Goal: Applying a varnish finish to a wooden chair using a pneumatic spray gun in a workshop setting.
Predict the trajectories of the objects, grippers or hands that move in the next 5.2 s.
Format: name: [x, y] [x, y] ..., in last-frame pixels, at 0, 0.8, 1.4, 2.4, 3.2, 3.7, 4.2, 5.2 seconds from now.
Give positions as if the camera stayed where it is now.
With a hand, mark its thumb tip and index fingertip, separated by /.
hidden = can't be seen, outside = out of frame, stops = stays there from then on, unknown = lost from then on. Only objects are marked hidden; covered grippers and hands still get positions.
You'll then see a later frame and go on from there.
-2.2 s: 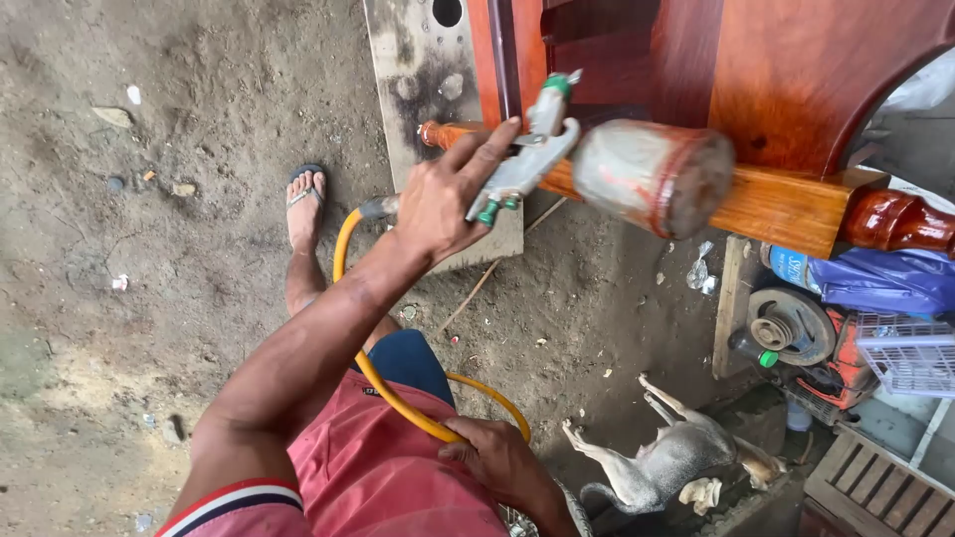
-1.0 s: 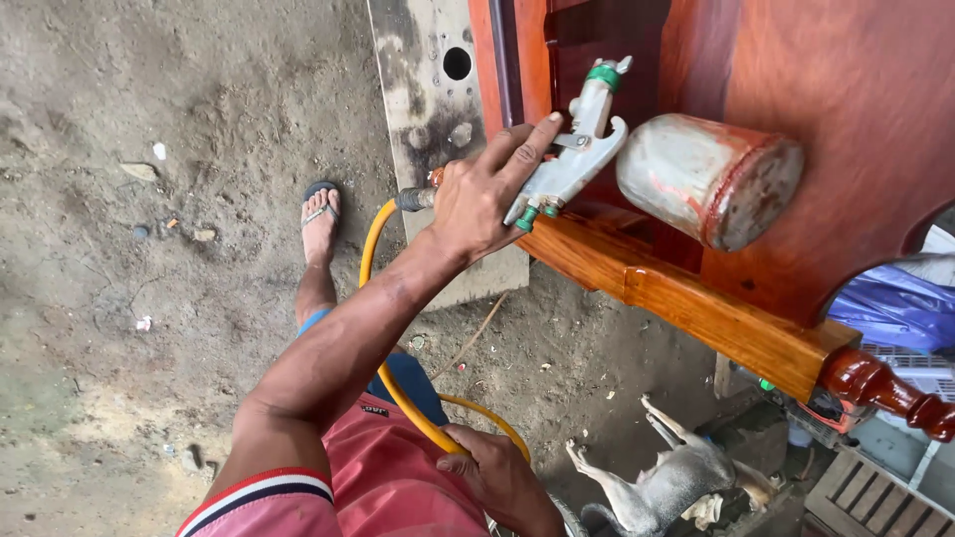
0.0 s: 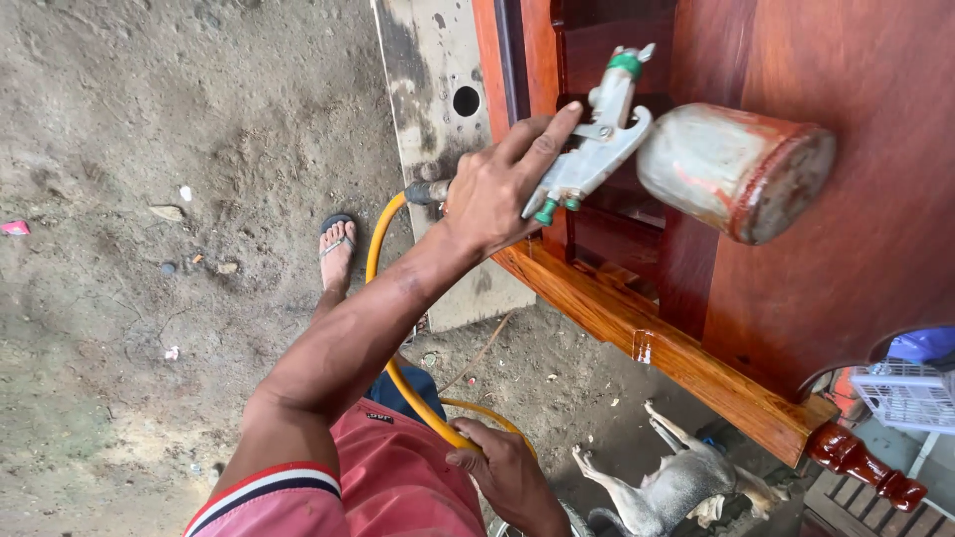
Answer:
metal spray gun with paint cup: [645, 158] [445, 189] outside outside outside [279, 516] [156, 519] outside
orange air hose: [422, 410] [376, 492] outside outside outside outside outside outside
left hand: [577, 190]/[564, 111] [405, 228]/[390, 187] outside outside outside outside outside outside
right hand: [447, 452]/[450, 425] [425, 523]/[422, 492] outside outside [306, 536]/[311, 494] [330, 476]/[326, 445] [234, 456]/[225, 441] outside

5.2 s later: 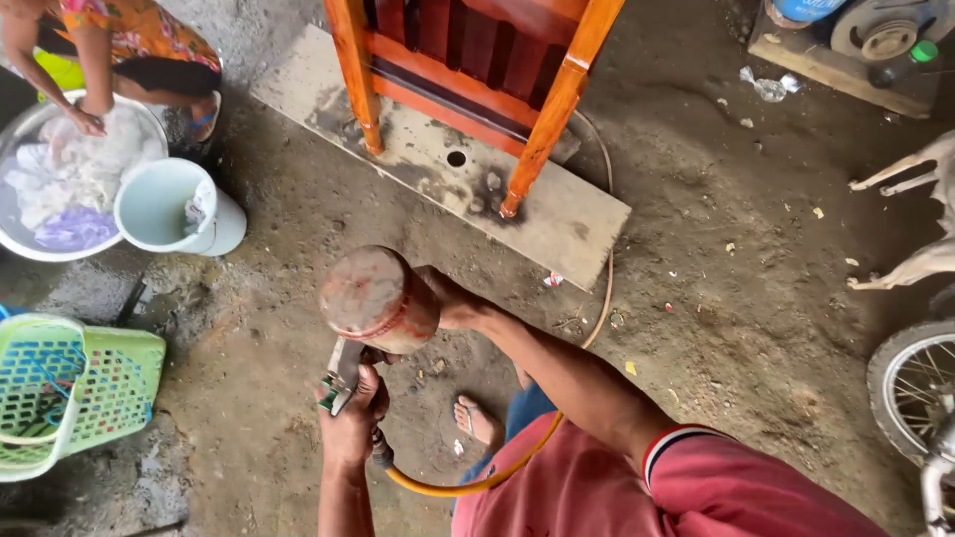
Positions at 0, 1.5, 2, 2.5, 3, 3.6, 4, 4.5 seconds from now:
metal spray gun with paint cup: [366, 325] [490, 401] [480, 383] [500, 286] [560, 183] outside outside outside
orange air hose: [500, 477] [462, 466] [458, 430] [481, 371] [570, 243] [518, 318] [601, 273] [643, 242]
left hand: [374, 360]/[393, 365] [451, 441]/[430, 399] [437, 420]/[435, 394] [466, 318]/[468, 299] [537, 204]/[527, 188] outside outside outside
right hand: [392, 308]/[391, 309] [440, 339]/[437, 359] [442, 339]/[444, 345] [480, 233]/[458, 249] [531, 152]/[526, 172] [586, 291]/[588, 288] [677, 177]/[712, 187] [686, 151]/[721, 157]

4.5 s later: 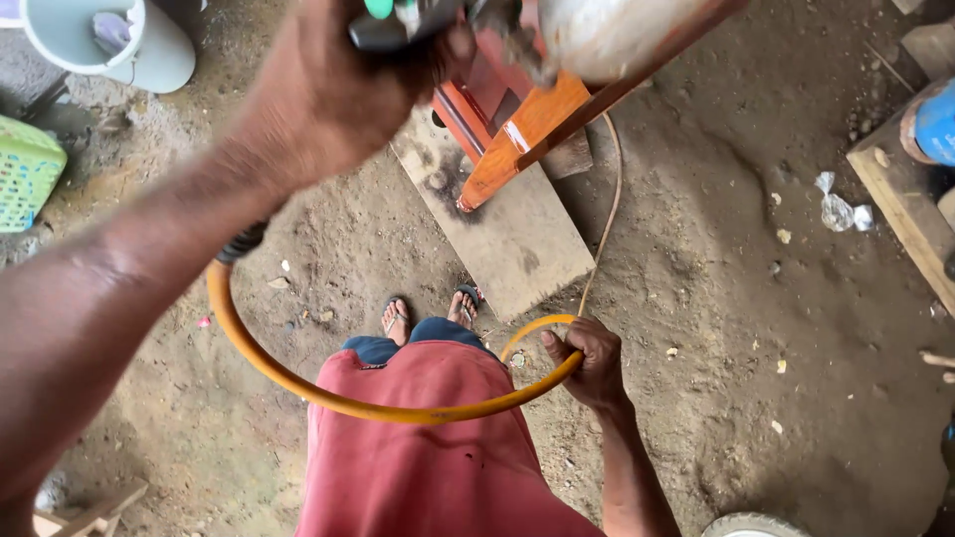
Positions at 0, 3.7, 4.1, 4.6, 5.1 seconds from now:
metal spray gun with paint cup: [507, 30] hidden outside outside outside
orange air hose: [418, 416] outside [222, 235] [390, 381] [287, 322]
right hand: [548, 332]/[582, 361] [263, 100]/[344, 137] [376, 200]/[398, 210] [524, 380]/[542, 368] [394, 350]/[417, 352]

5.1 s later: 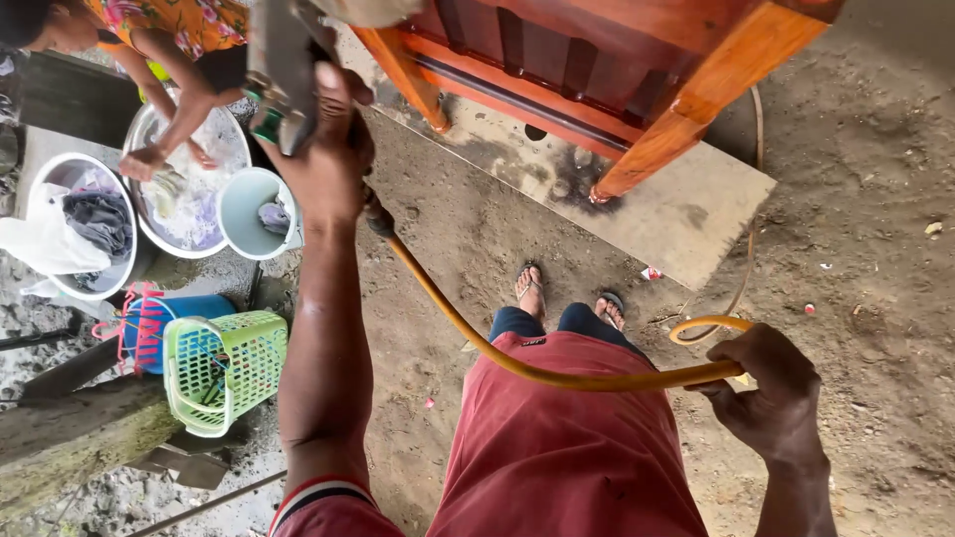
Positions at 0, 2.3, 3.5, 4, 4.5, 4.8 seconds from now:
metal spray gun with paint cup: [298, 60] [457, 117] [274, 62] [296, 79] [482, 156] [566, 197]
orange air hose: [567, 382] [518, 409] [480, 359] [487, 346] [502, 375] [513, 389]
left hand: [327, 66]/[361, 102] [409, 193]/[436, 151] [290, 98]/[319, 110] [302, 96]/[335, 114] [459, 179]/[450, 200] [521, 214]/[537, 197]
right hand: [687, 368]/[713, 361] [628, 410]/[644, 385] [552, 360]/[567, 336] [540, 350]/[554, 330] [566, 378]/[580, 359] [575, 395]/[592, 375]

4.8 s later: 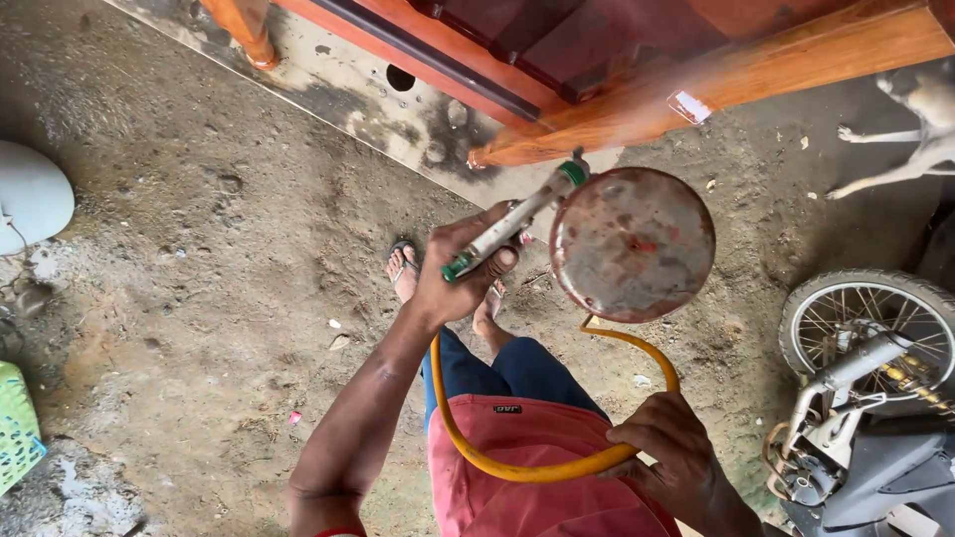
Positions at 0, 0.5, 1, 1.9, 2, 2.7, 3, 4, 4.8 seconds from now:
metal spray gun with paint cup: [575, 231] [460, 167] [169, 75] [321, 244] [350, 267] [479, 253] [546, 215] [239, 112] [376, 162]
orange air hose: [515, 473] [489, 454] [448, 425] [483, 447] [459, 453] [531, 462] [529, 431] [414, 368] [421, 366]
left hand: [517, 256]/[523, 225] [425, 212]/[425, 211] [181, 120]/[223, 117] [335, 277]/[348, 295] [363, 301]/[373, 316] [470, 295]/[467, 278] [505, 252]/[501, 235] [254, 149]/[266, 147] [367, 184]/[363, 198]
right hand: [598, 468]/[610, 438] [559, 451]/[572, 420] [506, 435]/[522, 404] [544, 432]/[560, 419] [565, 435]/[576, 434] [589, 455]/[610, 425] [571, 428]/[594, 410] [448, 371]/[474, 354] [446, 369]/[472, 359]

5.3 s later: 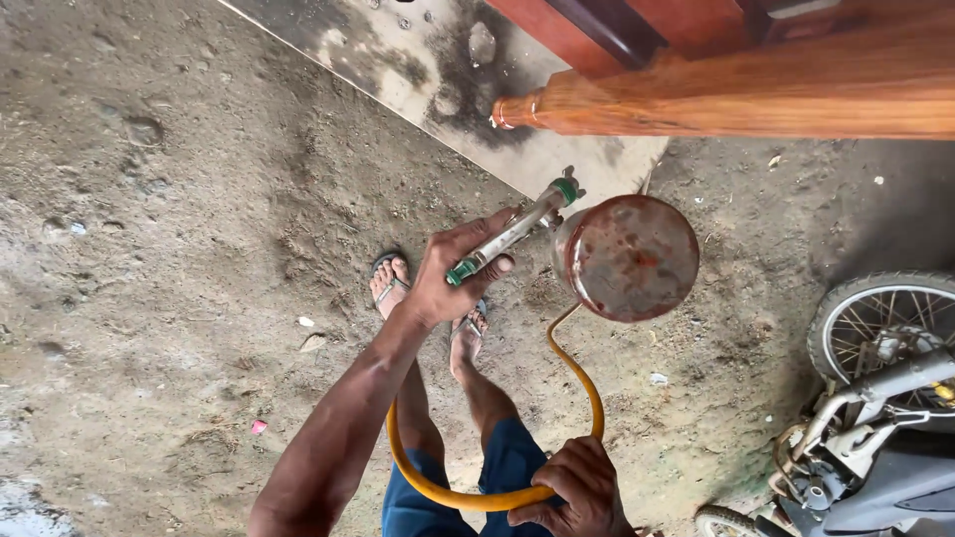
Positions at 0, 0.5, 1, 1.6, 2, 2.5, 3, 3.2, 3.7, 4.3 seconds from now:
metal spray gun with paint cup: [579, 246] [600, 193] [290, 62] [40, 51] [261, 112] [482, 191] [539, 221] [475, 167] [267, 204] outside
orange air hose: [463, 501] [482, 510] [420, 485] [375, 411] [381, 425] [404, 443] [417, 450] [415, 441] [422, 475] outside
left hand: [506, 257]/[508, 225] [522, 226]/[523, 193] [283, 127]/[299, 146] [55, 65]/[97, 45] [254, 131]/[275, 136] [431, 214]/[430, 196] [472, 230]/[475, 192] [413, 194]/[414, 175] [271, 242]/[273, 241] outside
right hand: [509, 515]/[541, 488] [531, 523]/[559, 491] [478, 498]/[509, 462] [439, 431]/[464, 398] [429, 430]/[434, 408] [446, 453]/[446, 429] [459, 457]/[456, 432] [459, 448]/[456, 424] [479, 473]/[476, 448] outside

